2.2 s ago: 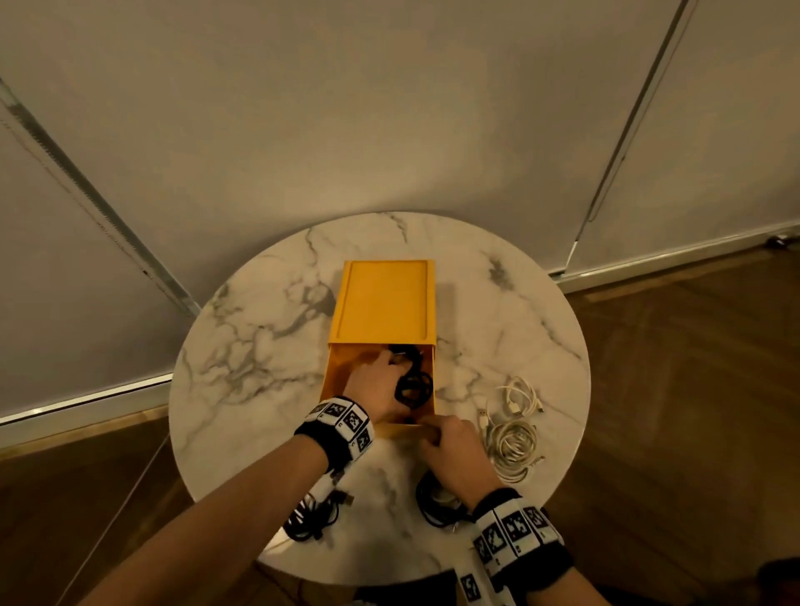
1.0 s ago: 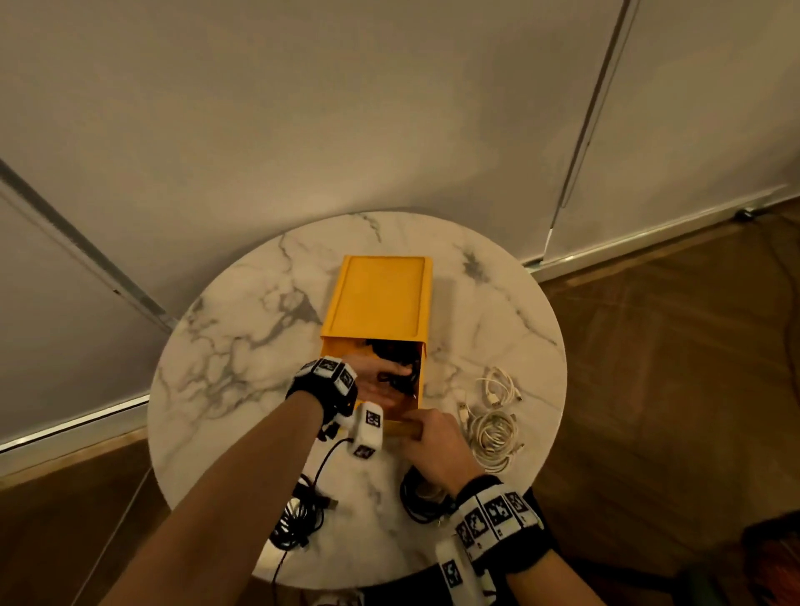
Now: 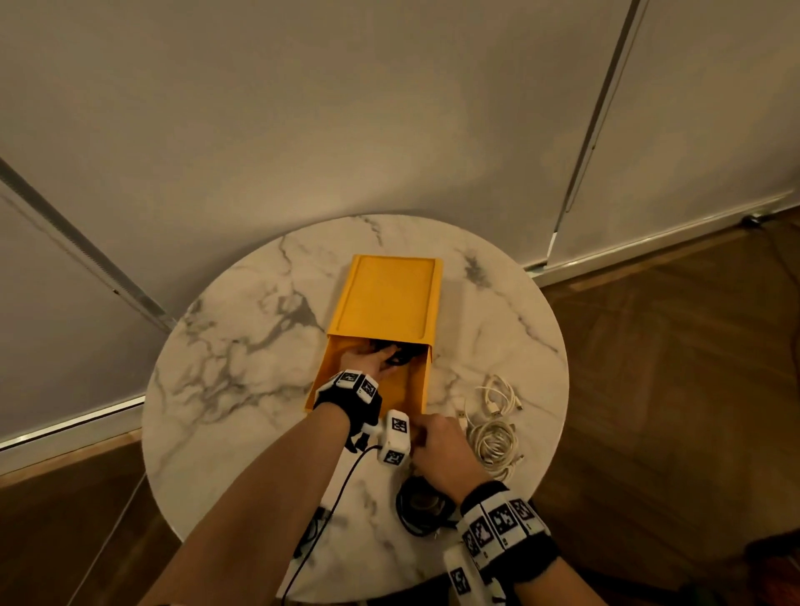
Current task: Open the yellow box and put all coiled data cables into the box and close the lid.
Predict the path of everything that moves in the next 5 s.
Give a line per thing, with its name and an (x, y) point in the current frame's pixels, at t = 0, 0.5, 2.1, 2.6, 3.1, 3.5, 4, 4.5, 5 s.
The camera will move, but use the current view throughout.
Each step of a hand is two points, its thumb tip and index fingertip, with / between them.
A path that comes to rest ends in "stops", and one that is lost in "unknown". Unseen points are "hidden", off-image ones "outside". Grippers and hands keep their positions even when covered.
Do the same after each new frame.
yellow drawer box: (384, 322) (390, 320) (388, 322) (389, 320) (391, 321) (390, 320) (397, 317) stops
coiled black cable: (312, 530) (312, 530) (362, 368) (376, 362) (364, 381) (374, 356) (381, 353) (367, 366) (367, 366)
left hand: (395, 351)/(381, 350) (403, 353)/(396, 350) (352, 367)/(361, 373) (365, 362)/(365, 355) (354, 372)/(356, 380) (355, 347)/(360, 354) (370, 332)/(362, 325) (370, 390)/(356, 399) (378, 382)/(367, 386)
right hand: (414, 448)/(399, 445) (412, 439)/(402, 432) (388, 455)/(384, 435) (385, 455)/(380, 437) (387, 453)/(381, 434) (385, 453)/(384, 429) (393, 448)/(382, 421) (398, 440)/(390, 432) (400, 444)/(396, 428)

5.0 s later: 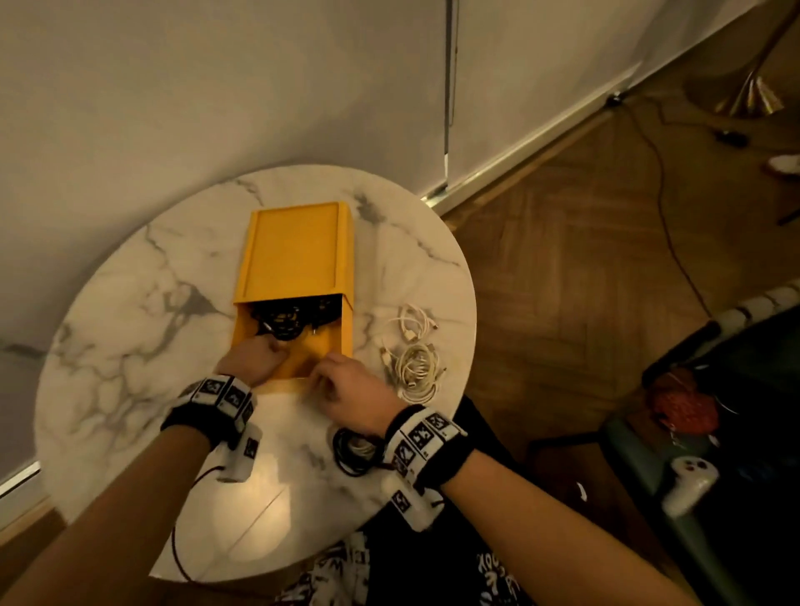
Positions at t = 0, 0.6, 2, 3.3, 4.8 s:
yellow drawer box: (295, 277) (254, 311) stops
coiled black cable: (356, 451) (356, 451) (251, 362) (264, 354) (269, 349)
left hand: (291, 347)/(283, 355) (289, 419)/(291, 411) (240, 354)/(226, 337) (259, 393)/(252, 376) (251, 364)/(256, 351)
right hand: (323, 399)/(315, 385) (443, 402)/(443, 411) (399, 437)/(388, 437) (403, 433)/(387, 433) (409, 424)/(399, 430)

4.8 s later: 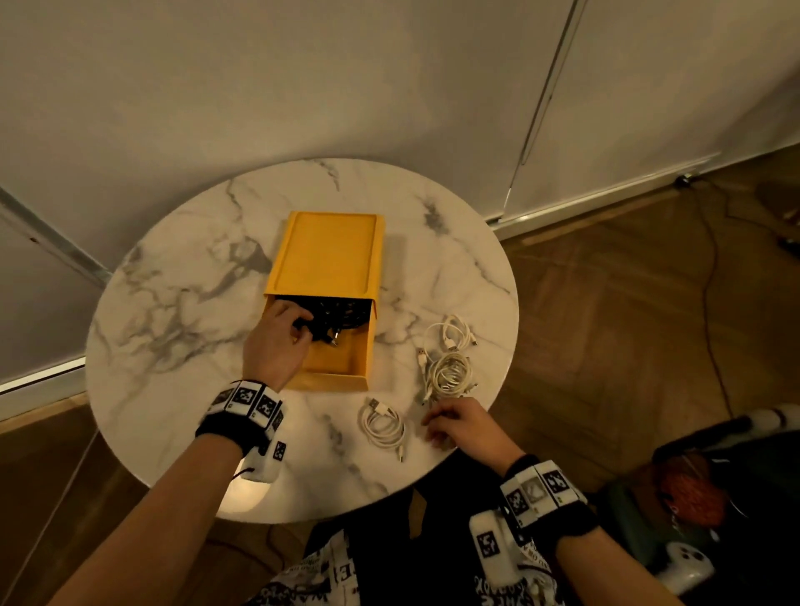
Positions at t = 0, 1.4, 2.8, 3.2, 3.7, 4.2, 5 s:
coiled black cable: (325, 319) (303, 321) stops
coiled white cable: (382, 425) (391, 441) (343, 453) (321, 476) (335, 448) (293, 329) (306, 354)
large coiled white cable: (449, 374) (433, 394) (348, 435) (323, 462) (337, 436) (300, 323) (311, 351)
left hand: (304, 327)/(311, 317) (388, 428)/(386, 426) (332, 422)/(338, 412) (310, 450)/(340, 448) (349, 441)/(342, 405) (301, 324)/(295, 300) (287, 339)/(297, 324)
right hand: (432, 426)/(424, 428) (432, 393)/(445, 391) (364, 403)/(353, 363) (327, 483)/(309, 472) (360, 437)/(347, 442) (416, 437)/(401, 444) (461, 376)/(452, 356)

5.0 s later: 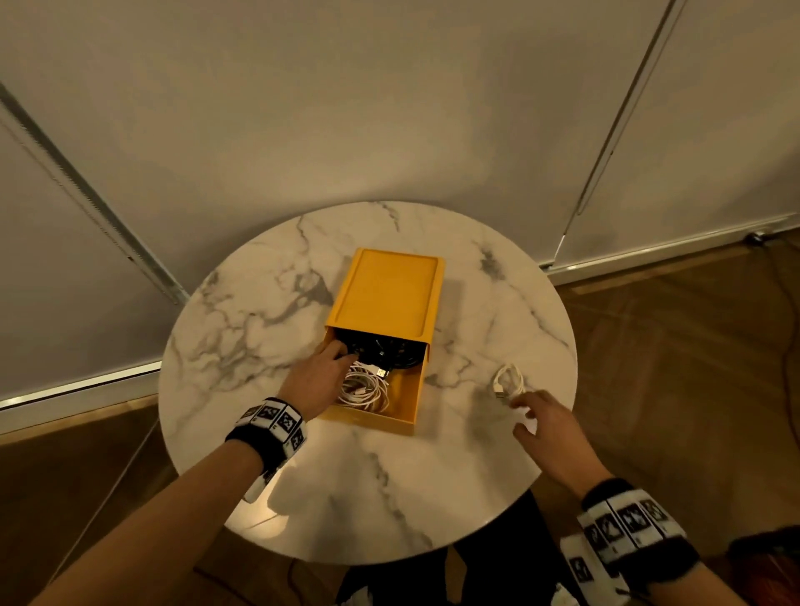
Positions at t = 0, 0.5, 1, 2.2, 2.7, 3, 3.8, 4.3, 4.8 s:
yellow drawer box: (382, 316) (382, 316) (382, 316) (386, 377) (384, 380) (384, 375) (370, 367) (368, 361) (371, 357)
coiled white cable: (360, 389) (355, 390) (360, 412) (445, 489) (445, 506) (428, 465) (429, 478) (399, 476) (360, 474)
large coiled white cable: (365, 386) (359, 386) (364, 408) (451, 482) (450, 502) (434, 457) (434, 473) (432, 425) (369, 464)
small coiled white cable: (509, 382) (490, 383) (450, 397) (457, 422) stops
left hand: (344, 371)/(354, 358) (364, 391)/(353, 355) (374, 397)/(355, 364) (425, 481)/(414, 426) (426, 496)/(408, 453) (409, 492)/(402, 460) (404, 418)/(402, 420) (383, 390)/(373, 350) (381, 391)/(373, 353)
right hand: (517, 430)/(508, 407) (481, 399)/(491, 384) (444, 414)/(441, 386) (428, 488)/(431, 473) (434, 481)/(425, 423) (418, 497)/(411, 467) (400, 435)/(421, 384) (383, 428)/(404, 384) (467, 445)/(471, 473)

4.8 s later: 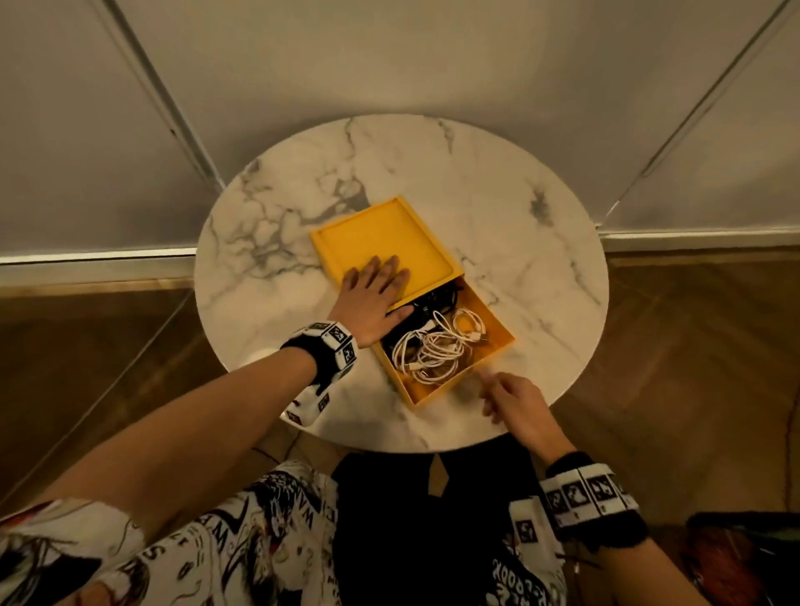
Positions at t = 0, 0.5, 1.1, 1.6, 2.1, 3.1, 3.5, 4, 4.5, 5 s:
yellow drawer box: (401, 274) (397, 269) (392, 275) (390, 264) (397, 261) (398, 309) (398, 305) (398, 302) (399, 300) (374, 249)
left hand: (408, 305)/(406, 269) (406, 300)/(414, 276) (372, 389)/(358, 297) (357, 361)/(358, 297) (358, 357)/(339, 270) (355, 411)/(330, 331) (365, 380)/(340, 320) (353, 370)/(336, 318) (342, 368)/(316, 324) (360, 323)/(355, 277)
right hand: (482, 369)/(479, 394) (428, 342)/(421, 368) (452, 386)/(431, 288) (441, 358)/(427, 292) (446, 353)/(447, 270) (449, 416)/(461, 328) (441, 377)/(455, 310) (443, 367)/(451, 310) (455, 368)/(471, 329) (435, 351)/(430, 310)

